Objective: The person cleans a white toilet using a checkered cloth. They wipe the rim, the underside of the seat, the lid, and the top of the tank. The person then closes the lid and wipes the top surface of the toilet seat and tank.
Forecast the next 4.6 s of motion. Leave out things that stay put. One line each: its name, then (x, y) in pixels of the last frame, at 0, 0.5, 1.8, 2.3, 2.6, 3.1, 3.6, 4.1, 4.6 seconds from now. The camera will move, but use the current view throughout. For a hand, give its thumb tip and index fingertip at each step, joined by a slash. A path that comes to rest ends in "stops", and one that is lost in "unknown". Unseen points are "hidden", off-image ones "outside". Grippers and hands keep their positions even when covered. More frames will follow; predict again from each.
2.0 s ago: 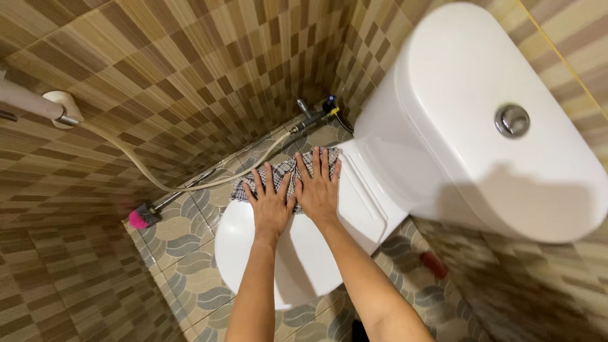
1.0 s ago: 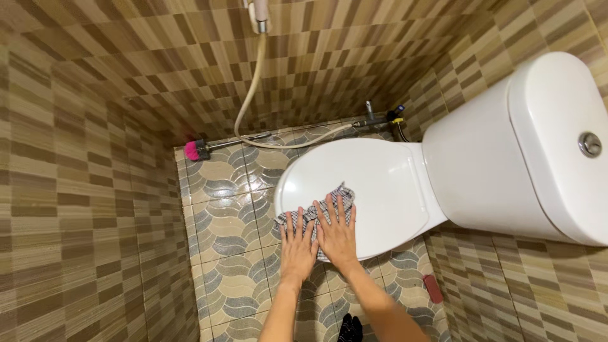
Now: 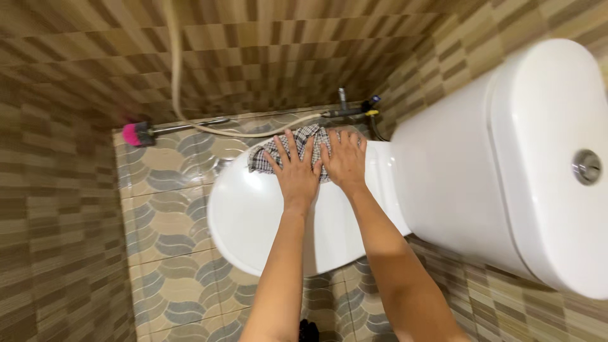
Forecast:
checkered cloth: (302, 152) (347, 191) (267, 189) (318, 149) (320, 167) (291, 235) (515, 321) (566, 191) (553, 100)
left hand: (320, 160)/(310, 137) (360, 210)/(362, 187) (279, 211)/(269, 185) (329, 162)/(321, 136) (321, 184)/(317, 160) (281, 265)/(288, 232) (500, 304)/(516, 291) (554, 191)/(553, 141) (557, 95)/(570, 46)
right hand: (322, 146)/(330, 131) (367, 199)/(383, 188) (277, 195)/(279, 165) (333, 147)/(344, 126) (330, 169)/(344, 148) (308, 251)/(306, 227) (518, 305)/(514, 281) (567, 213)/outside (563, 122)/(592, 86)

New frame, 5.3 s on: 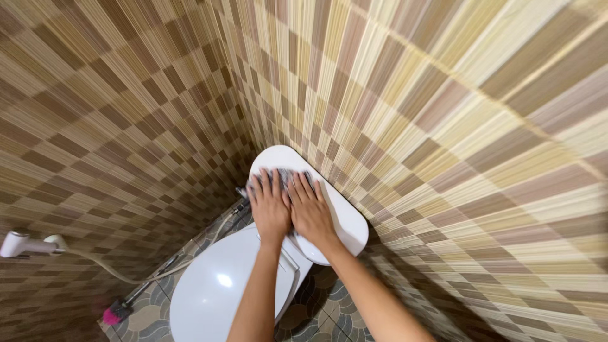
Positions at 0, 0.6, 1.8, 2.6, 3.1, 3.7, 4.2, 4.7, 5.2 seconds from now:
checkered cloth: (285, 185) (311, 220) (279, 181) (319, 242) (249, 258) (259, 174) (276, 152) (260, 208) (252, 192)
left hand: (284, 190)/(274, 169) (315, 221)/(288, 201) (276, 193)/(268, 173) (329, 257)/(326, 239) (226, 256)/(241, 247) (270, 177)/(261, 159) (275, 159)/(288, 163) (263, 214)/(265, 205) (255, 196)/(267, 188)
right hand: (292, 203)/(292, 181) (319, 228)/(329, 200) (279, 207)/(286, 182) (344, 270)/(337, 244) (298, 195)/(296, 168) (294, 192)/(291, 167) (298, 193)/(295, 167) (295, 196)/(291, 169) (293, 195)/(291, 170)

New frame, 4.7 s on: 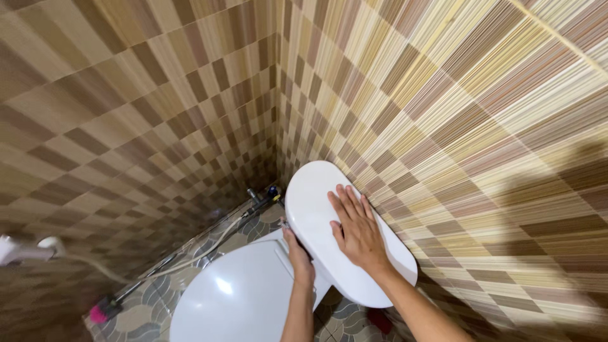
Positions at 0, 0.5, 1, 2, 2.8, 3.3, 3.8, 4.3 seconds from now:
checkered cloth: (284, 222) (280, 206) (355, 226) outside stops
left hand: (285, 229)/(286, 217) (280, 209)/(293, 200) (362, 214)/(347, 189) outside outside outside outside outside
right hand: (333, 221)/(333, 191) (332, 221)/(333, 192) (358, 218)/(370, 191) (337, 291)/(342, 245) outside/(197, 283) outside/(234, 291) outside/(221, 276) outside/(216, 263)

